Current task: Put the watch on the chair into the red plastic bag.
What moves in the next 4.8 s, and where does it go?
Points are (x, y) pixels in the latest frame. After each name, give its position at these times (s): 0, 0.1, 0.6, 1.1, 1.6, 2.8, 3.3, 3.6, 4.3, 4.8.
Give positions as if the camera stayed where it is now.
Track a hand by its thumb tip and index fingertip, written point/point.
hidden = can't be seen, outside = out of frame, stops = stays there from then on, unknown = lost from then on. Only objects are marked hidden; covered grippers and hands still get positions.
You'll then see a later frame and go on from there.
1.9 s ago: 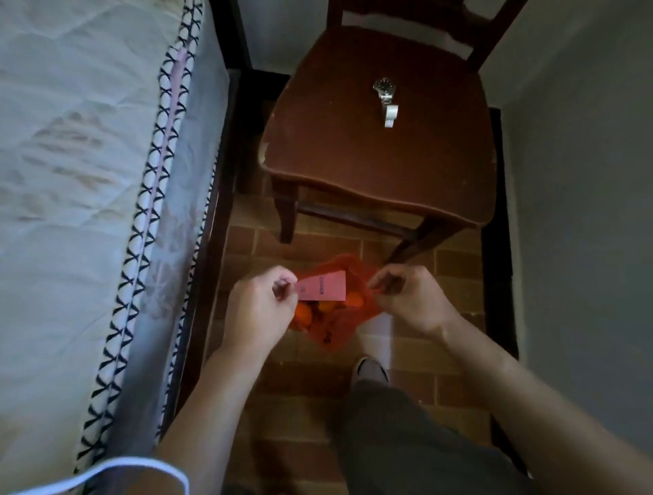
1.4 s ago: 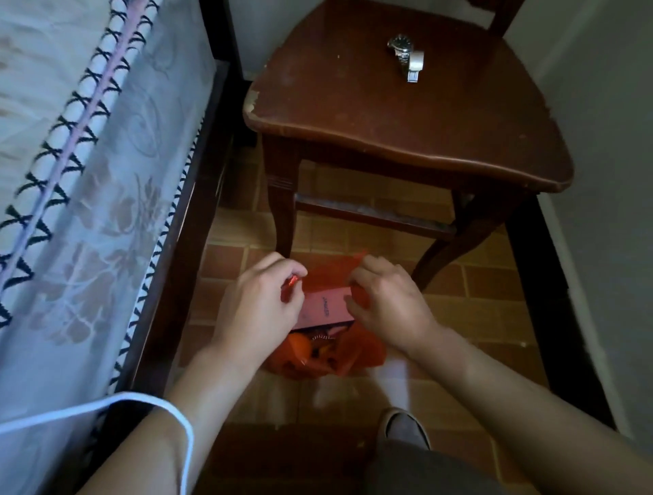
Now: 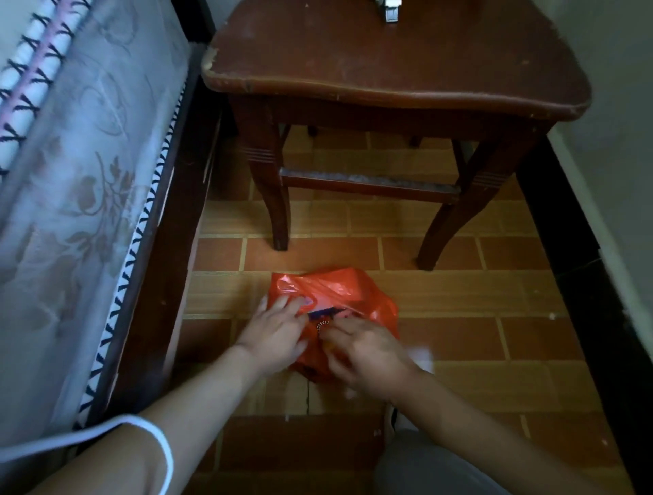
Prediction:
silver metal wristwatch: (390, 8) (390, 8) (390, 8) (390, 8) (390, 8) (390, 8) (390, 8) outside (351, 48) (329, 161)
left hand: (310, 337)/(308, 314) (313, 331)/(310, 318) (326, 333)/(330, 283) (307, 340)/(292, 282) (326, 342)/(308, 287) (333, 230)/(315, 178) (303, 95)/(271, 41) (278, 106)/(243, 53) (279, 117)/(259, 68) (333, 184)/(307, 104)
right hand: (329, 354)/(324, 340) (327, 338)/(318, 309) (354, 349)/(345, 294) (377, 318)/(382, 270) (339, 333)/(327, 285) (340, 263)/(348, 205) (356, 55)/outside (355, 22)/outside (369, 51)/(338, 18) (361, 160)/(332, 125)

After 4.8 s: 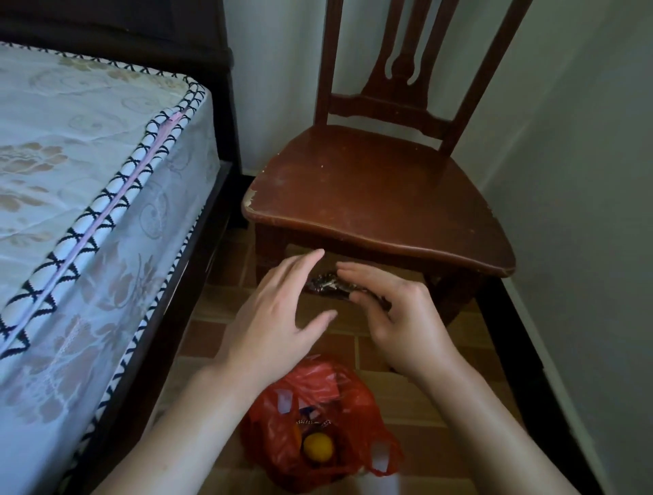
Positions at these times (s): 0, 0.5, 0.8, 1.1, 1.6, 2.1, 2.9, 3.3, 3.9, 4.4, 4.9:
red plastic bag with items inside: (316, 424) (316, 424) (316, 424) (316, 424) (316, 424) (315, 414) (312, 419) (320, 415) (318, 410) (334, 397) (338, 397)
silver metal wristwatch: (332, 286) (323, 384) (311, 397) (312, 399) (326, 426) (322, 422) (314, 427) (328, 420) (339, 417) (353, 413) (368, 403)
left hand: (335, 308)/(323, 249) (324, 388)/(324, 378) (312, 412)/(309, 393) (316, 402)/(315, 400) (302, 415)/(306, 406) (298, 430)/(302, 399) (303, 411)/(289, 411) (308, 379)/(303, 369) (311, 349)/(306, 344) (315, 323)/(309, 328) (319, 324)/(313, 332)
right hand: (358, 293)/(339, 266) (337, 392)/(331, 368) (324, 411)/(321, 401) (327, 406)/(324, 396) (352, 420)/(335, 423) (330, 428)/(317, 426) (346, 430)/(358, 405) (379, 422)/(377, 404) (360, 407)/(353, 398) (377, 347)/(367, 358) (376, 351)/(372, 363)

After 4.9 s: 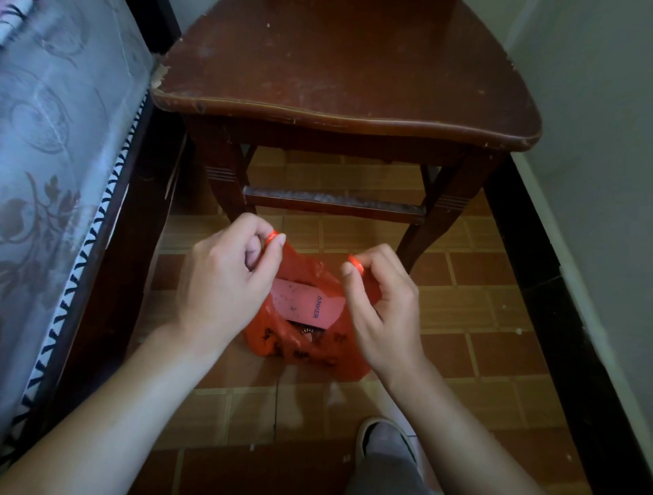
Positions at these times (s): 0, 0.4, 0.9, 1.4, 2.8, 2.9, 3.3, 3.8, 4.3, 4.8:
red plastic bag with items inside: (308, 318) (301, 303) hidden hidden hidden hidden hidden hidden hidden hidden
silver metal wristwatch: (315, 328) (306, 314) hidden hidden hidden hidden hidden hidden hidden hidden
left hand: (277, 238)/(269, 249) (272, 237)/(264, 246) (144, 162)/(158, 213) unknown
right hand: (352, 264)/(347, 277) (346, 249)/(350, 259) (464, 79)/(470, 126) unknown

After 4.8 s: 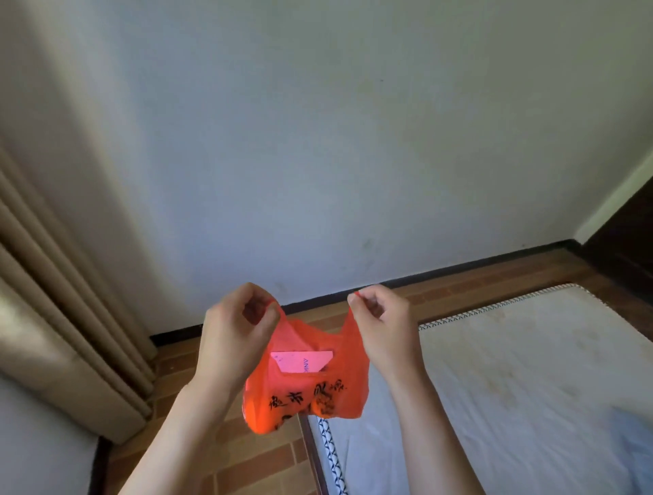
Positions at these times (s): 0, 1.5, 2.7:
red plastic bag with items inside: (308, 376) (172, 252) (191, 306)
left hand: (270, 307)/(273, 311) (156, 256)/(153, 253) (181, 311)/(180, 310)
right hand: (353, 296)/(354, 310) (193, 244)/(191, 244) (203, 300)/(202, 304)

